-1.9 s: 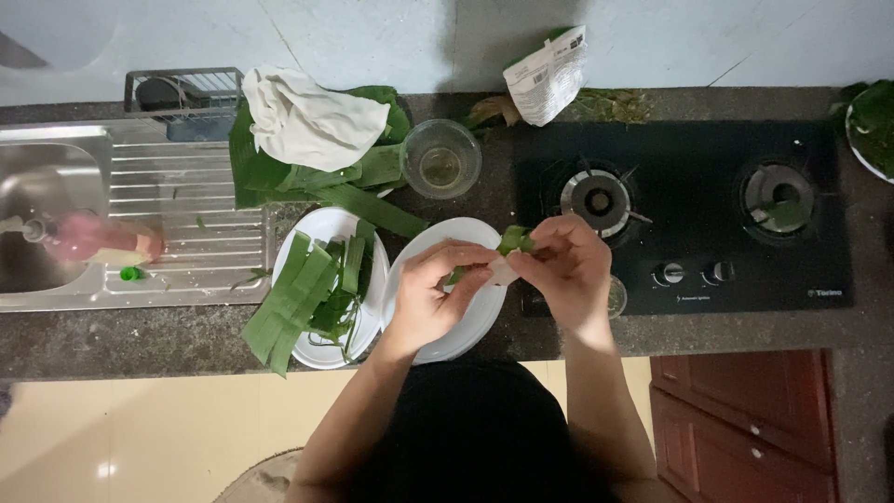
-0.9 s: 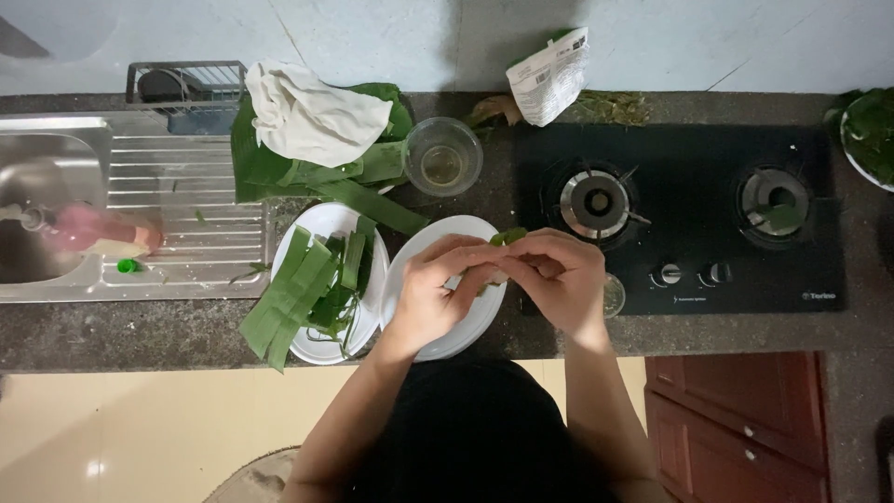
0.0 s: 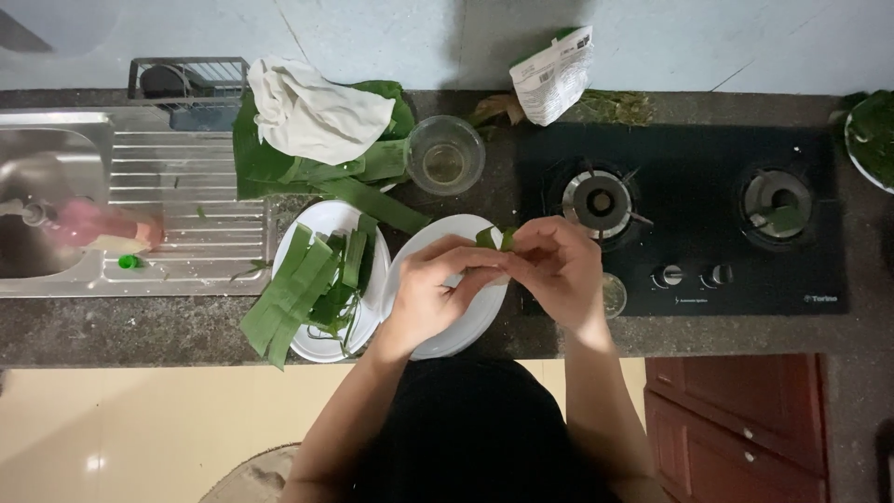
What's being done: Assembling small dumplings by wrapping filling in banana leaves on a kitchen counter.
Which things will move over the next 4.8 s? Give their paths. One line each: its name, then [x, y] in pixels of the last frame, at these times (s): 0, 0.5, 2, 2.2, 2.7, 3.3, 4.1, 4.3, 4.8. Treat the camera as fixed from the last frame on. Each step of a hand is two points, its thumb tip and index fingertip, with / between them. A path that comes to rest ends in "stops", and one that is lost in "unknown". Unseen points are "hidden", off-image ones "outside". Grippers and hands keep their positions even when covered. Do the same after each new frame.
banana leaf strip: [496, 238] [490, 233] [475, 270] [479, 262] [609, 272] [658, 325] [622, 306] [613, 303] [613, 296]
flattened white dough piece: [497, 275] [495, 264] [476, 247] [483, 237] [645, 248] [674, 305] [635, 290] [627, 284] [620, 272]
small glass cup of yellow filling: [610, 295] [610, 295] [610, 295] [610, 295] [610, 295] [610, 295] [631, 294] [622, 287] [607, 282]
left hand: [502, 263]/[507, 258] [488, 253]/[479, 256] [454, 232]/[463, 231] [442, 227]/[461, 222] [530, 270]/[527, 254] [582, 286]/[584, 271] [610, 280]/[611, 277] [603, 273]/[605, 271] [588, 265]/[590, 263]
right hand: [500, 251]/[513, 234] [507, 237]/[511, 226] [481, 256]/[489, 225] [497, 246]/[492, 232] [644, 265]/[657, 248] [671, 319]/[683, 305] [634, 303]/[640, 284] [627, 296]/[632, 279] [622, 282]/[625, 266]

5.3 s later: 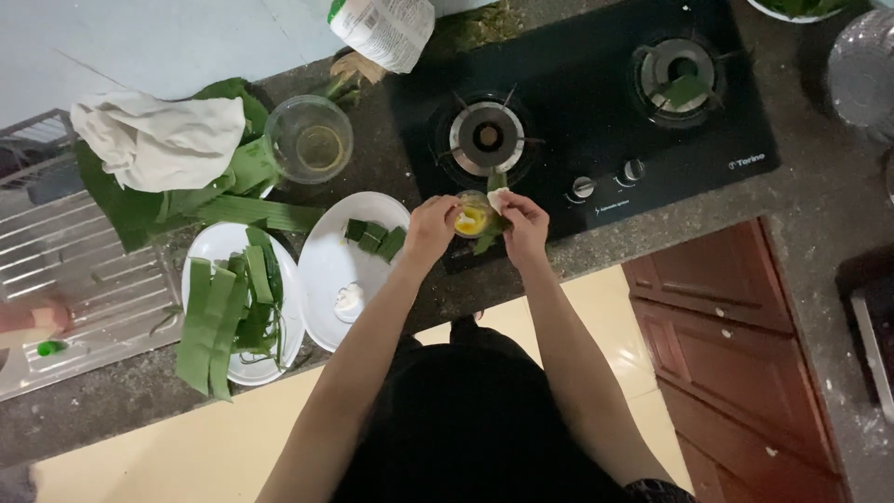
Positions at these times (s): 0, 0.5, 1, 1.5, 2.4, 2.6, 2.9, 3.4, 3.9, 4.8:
banana leaf strip: [493, 224] [483, 232] [485, 228] [484, 228] [449, 223] [436, 226] [431, 223] [420, 224] stops
flattened white dough piece: [499, 198] [487, 204] [489, 203] [488, 203] [467, 189] [456, 188] [449, 187] [441, 186] stops
white plastic spoon: [462, 217] [454, 217] [447, 211] [457, 223] [410, 184] [409, 190] [399, 196] [396, 206] [393, 210] [388, 210]
left hand: [460, 206]/[461, 205] [450, 213]/[450, 210] [424, 199]/[427, 198] [453, 220]/[457, 215] [355, 183]/[363, 176] [367, 191]/[369, 183] [377, 205]/[383, 196] [388, 219]/[393, 212] [392, 224]/[394, 216] [389, 214]/[390, 206]
right hand: [502, 206]/[500, 192] [491, 213]/[489, 200] [493, 213]/[492, 199] [490, 213]/[488, 202] [459, 195]/[473, 178] [444, 202]/[465, 173] [441, 203]/[464, 173] [429, 200]/[456, 169] stops

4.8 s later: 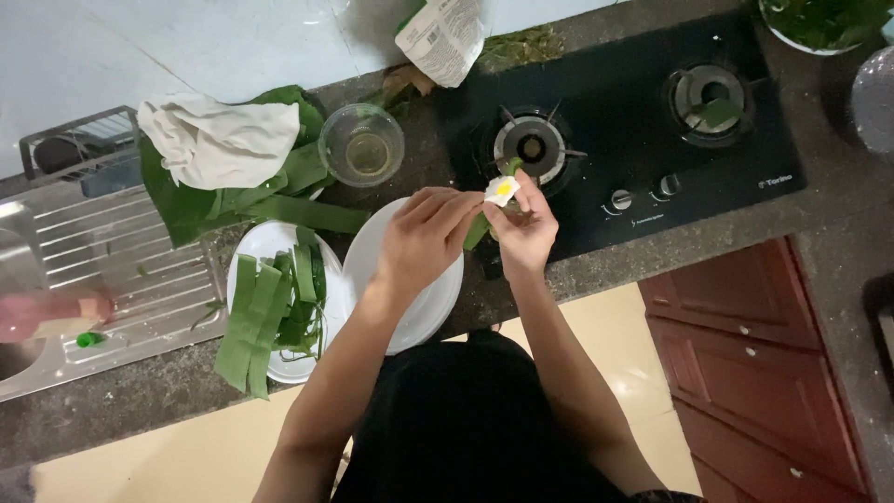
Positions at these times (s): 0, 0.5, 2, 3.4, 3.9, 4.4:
banana leaf strip: [481, 224] [480, 219] [498, 211] [490, 230] [494, 227] [512, 212]
flattened white dough piece: [501, 190] [500, 185] [524, 197] [528, 214] [534, 208] [555, 192]
white plastic spoon: [487, 198] [486, 194] [497, 214] [492, 245] [498, 244] [510, 225]
left hand: [478, 205]/[482, 198] [474, 211]/[479, 204] [475, 252]/[485, 244] [472, 301]/[467, 290] [476, 302]/[470, 291] [443, 278]/[442, 324]
right hand: [488, 201]/[519, 172] [483, 199]/[517, 166] [500, 222]/[553, 172] [502, 241]/[554, 209] [509, 231]/[565, 201] [529, 213]/[590, 176]

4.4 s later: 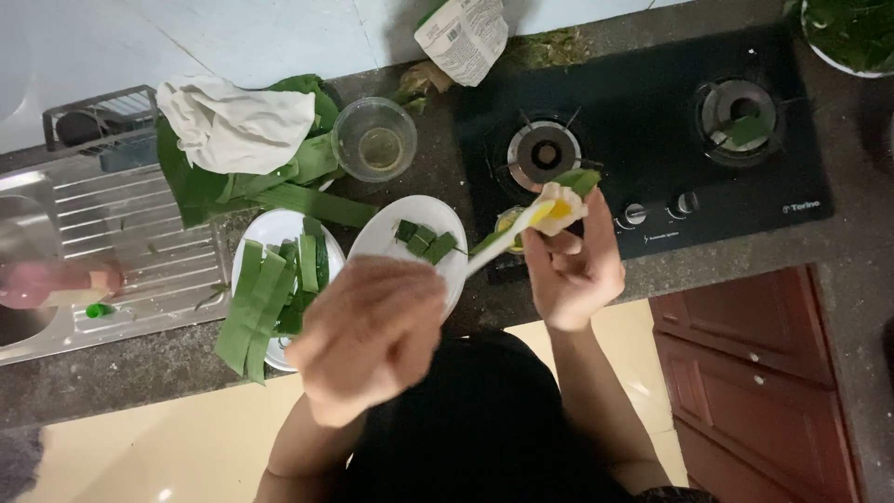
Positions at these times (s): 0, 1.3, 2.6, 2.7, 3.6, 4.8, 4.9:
banana leaf strip: [510, 226] [521, 248] [502, 237] [501, 238] [515, 224] [532, 242] [530, 241]
flattened white dough piece: [556, 210] [539, 215] [527, 207] [526, 206] [534, 202] [567, 220] [564, 220]
white plastic spoon: [500, 245] [494, 230] [517, 224] [516, 224] [534, 212] [506, 217] [508, 224]
left hand: [427, 293]/[421, 342] [479, 219]/[479, 217] [472, 245]/[485, 249] [470, 242]/[482, 248] [495, 230]/[500, 234] [445, 208]/[439, 212] [450, 223]/[453, 225]
right hand: [528, 229]/[592, 197] [540, 232]/[550, 202] [510, 228]/[557, 175] [509, 228]/[557, 176] [517, 219]/[565, 176] [545, 238]/[612, 197] [542, 238]/[605, 200]

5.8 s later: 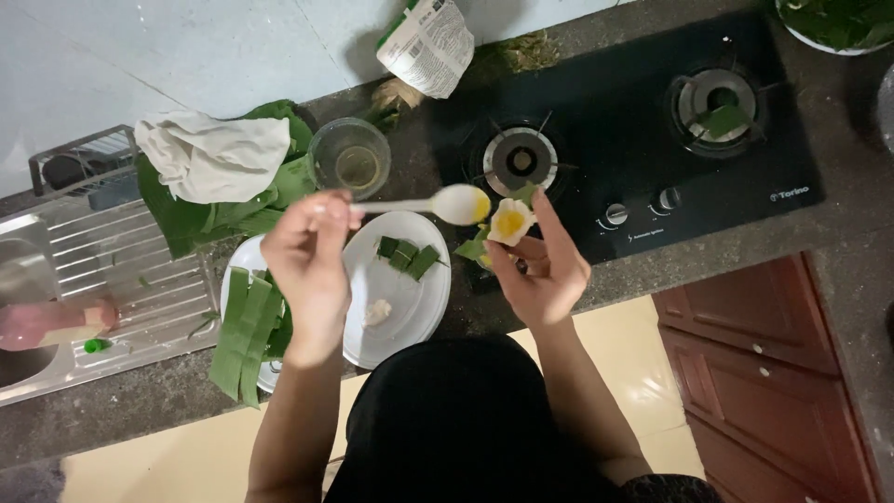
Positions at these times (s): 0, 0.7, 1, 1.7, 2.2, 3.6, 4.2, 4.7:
banana leaf strip: [478, 246] [527, 261] [504, 271] [414, 286] [390, 313] [394, 319] [387, 332] [390, 306]
flattened white dough piece: [511, 222] [563, 234] [540, 241] [427, 314] [394, 285] [388, 265] [389, 280] [403, 299]
white plastic spoon: [422, 205] [479, 243] [479, 251] hidden hidden hidden hidden hidden
left hand: [341, 203]/[353, 211] [466, 238]/[467, 235] [465, 253]/[468, 244] [379, 265]/[417, 258] [380, 261]/[387, 237] [358, 285]/[359, 277] [357, 298]/[354, 294] [369, 316]/[369, 312]
right hand: [493, 241]/[545, 196] [539, 258]/[615, 206] [516, 267]/[588, 211] [434, 351]/[449, 261] [400, 317]/[411, 238] [405, 270]/[400, 238] [416, 264]/[407, 234] [425, 257]/[420, 229]

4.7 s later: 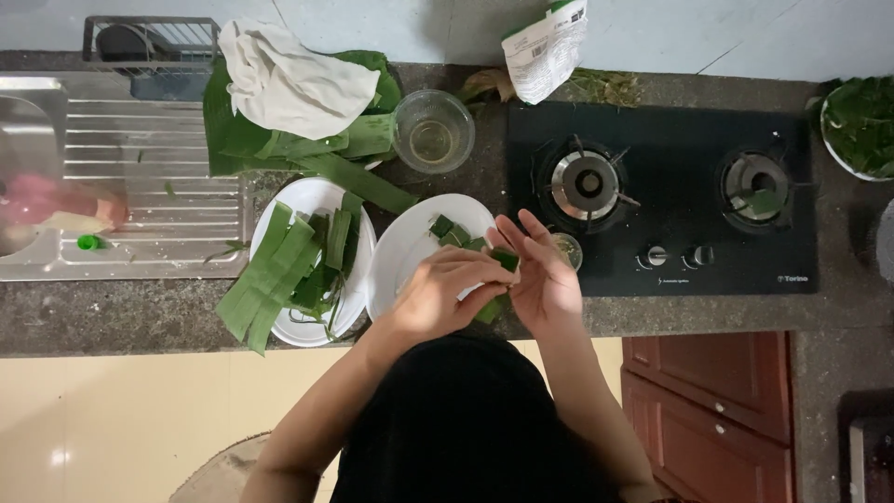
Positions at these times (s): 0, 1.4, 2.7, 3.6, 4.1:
banana leaf strip: [499, 279] [493, 281] [508, 255] [498, 254] [508, 251]
left hand: [504, 282]/[512, 278] [491, 273]/[495, 259] [506, 289]/[500, 285] [494, 265]/[489, 247] [502, 269]/[500, 242]
right hand: [531, 243]/[522, 216] [517, 254]/[515, 214] [500, 261]/[515, 217] [502, 268]/[513, 222] [516, 249]/[518, 222]

